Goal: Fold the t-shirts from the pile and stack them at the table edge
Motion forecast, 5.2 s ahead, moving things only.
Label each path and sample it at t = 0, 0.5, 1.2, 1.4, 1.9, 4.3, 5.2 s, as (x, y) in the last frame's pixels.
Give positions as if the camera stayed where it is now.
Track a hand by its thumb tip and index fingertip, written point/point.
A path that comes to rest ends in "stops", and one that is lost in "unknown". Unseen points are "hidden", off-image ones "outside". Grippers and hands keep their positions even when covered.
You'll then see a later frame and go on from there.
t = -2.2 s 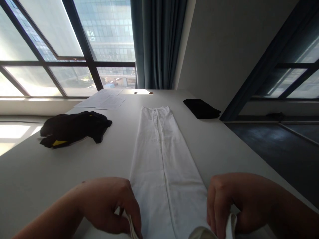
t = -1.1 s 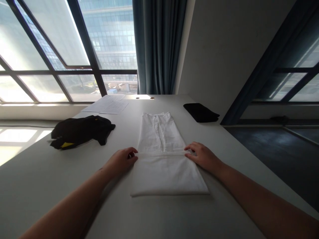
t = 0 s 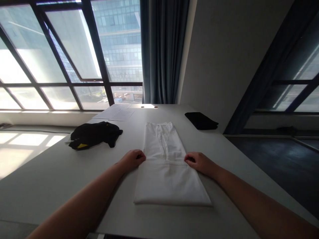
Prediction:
white t-shirt: (166, 165) (165, 180) (165, 174) (165, 171) (166, 171) (170, 179) (168, 177)
left hand: (145, 158)/(144, 160) (146, 138)/(148, 136) (150, 127)/(150, 124) (150, 123)/(148, 119) (146, 152)/(149, 151) (143, 161)/(141, 168) (153, 164)/(157, 160)
right hand: (187, 162)/(185, 163) (180, 144)/(176, 141) (173, 127)/(172, 122) (174, 124)/(173, 120) (185, 150)/(180, 152) (198, 167)/(202, 176) (184, 160)/(179, 154)

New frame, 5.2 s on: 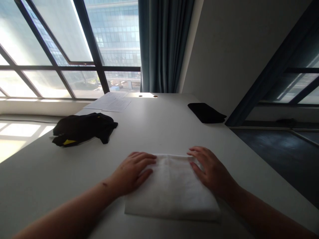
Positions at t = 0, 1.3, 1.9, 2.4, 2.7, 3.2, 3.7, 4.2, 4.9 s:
white t-shirt: (171, 186) (165, 177) (163, 198) (158, 190) (157, 187) (199, 130) (200, 88) (204, 107) (208, 108)
left hand: (151, 171)/(157, 164) (148, 164)/(149, 151) (151, 168)/(150, 161) (151, 163)/(147, 166) (148, 161)/(145, 166) (141, 165)/(142, 161) (141, 164)/(143, 160) (142, 160)/(143, 158) (109, 129)/(105, 118)
right hand: (190, 164)/(184, 155) (181, 169)/(177, 153) (181, 167)/(177, 159) (179, 187)/(167, 165) (180, 175)/(170, 165) (201, 101)/(195, 104) (210, 90)/(216, 84) (213, 111)/(213, 112) (198, 123)/(198, 124)

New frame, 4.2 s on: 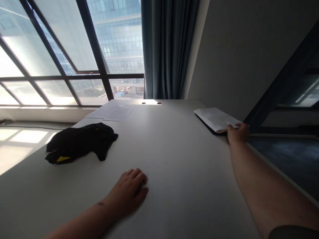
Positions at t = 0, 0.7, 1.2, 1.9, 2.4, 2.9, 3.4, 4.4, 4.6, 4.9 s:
white t-shirt: (217, 119) (223, 122) stops
black t-shirt with yellow and white print: (85, 141) (85, 141) (83, 141) (142, 153) (148, 145) (171, 160) (177, 189) (169, 176) (167, 172) (168, 168)
left hand: (144, 188)/(145, 185) (107, 145)/(103, 132) (86, 139)/(86, 138) (171, 187)/(179, 182) (148, 156)/(148, 145) (161, 174)/(159, 167) (147, 159)/(145, 159) (156, 155)/(157, 156) (135, 132)/(138, 133) (129, 133)/(127, 127)
right hand: (229, 123)/(228, 124) (210, 136)/(211, 138) (202, 150)/(204, 152) (197, 149)/(197, 152) (173, 185)/(164, 172) (184, 153)/(182, 156) (203, 152)/(195, 151) (183, 161)/(178, 153) (181, 164)/(177, 153) (181, 164)/(177, 155)

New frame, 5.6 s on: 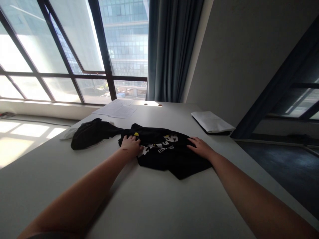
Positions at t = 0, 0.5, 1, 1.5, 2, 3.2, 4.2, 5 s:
black t-shirt with yellow and white print: (165, 150) (163, 149) (172, 185) (173, 185) (170, 181) (170, 182) (168, 185) (169, 189)
left hand: (143, 146)/(140, 142) (138, 140)/(137, 136) (155, 154)/(158, 151) (142, 138)/(144, 136) (127, 128)/(126, 128) (141, 136)/(141, 136) (152, 143)/(152, 146) (158, 174)/(171, 169)
right hand: (188, 145)/(187, 139) (187, 149)/(186, 149) (167, 173)/(161, 161) (179, 150)/(180, 150) (209, 137)/(209, 137) (197, 139)/(197, 140) (164, 172)/(157, 169) (182, 154)/(173, 149)

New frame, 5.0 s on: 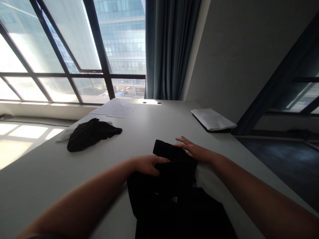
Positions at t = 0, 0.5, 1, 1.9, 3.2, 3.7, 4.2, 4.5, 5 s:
black t-shirt with yellow and white print: (170, 193) (160, 178) (149, 162) (145, 160) (159, 152) (163, 148) (162, 141) (164, 140) (169, 151)
left hand: (159, 177)/(173, 171) (140, 139)/(139, 136) (127, 134)/(129, 130) (127, 135)/(125, 127) (143, 152)/(152, 144) (153, 162)/(163, 160) (140, 141)/(140, 139) (141, 155)/(147, 144) (129, 151)/(132, 150)
right hand: (184, 154)/(174, 149) (192, 146)/(186, 146) (197, 129)/(196, 129) (188, 150)/(186, 150) (199, 144)/(191, 139) (191, 145)/(188, 145) (178, 155)/(176, 152) (177, 156)/(173, 158) (217, 164)/(217, 170)

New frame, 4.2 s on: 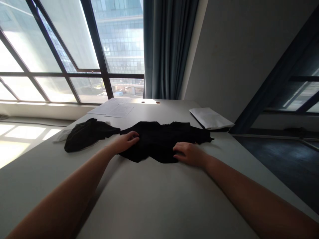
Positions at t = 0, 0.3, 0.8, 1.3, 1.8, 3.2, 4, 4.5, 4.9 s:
black t-shirt with yellow and white print: (159, 140) (161, 139) (165, 151) (167, 175) (167, 176) (165, 176) (173, 165) (171, 164) (169, 164)
left hand: (137, 140)/(138, 138) (139, 154)/(145, 144) (126, 150)/(129, 150) (149, 152)/(149, 143) (141, 145)/(138, 147) (138, 135)/(136, 139) (166, 125)/(163, 121) (160, 123)/(158, 120) (153, 123)/(150, 118)
right hand: (175, 154)/(173, 151) (175, 155)/(170, 158) (212, 162)/(212, 169) (183, 150)/(179, 143) (181, 150)/(180, 144) (196, 138)/(199, 139) (177, 126)/(178, 123) (174, 128)/(176, 124) (181, 126)/(182, 123)

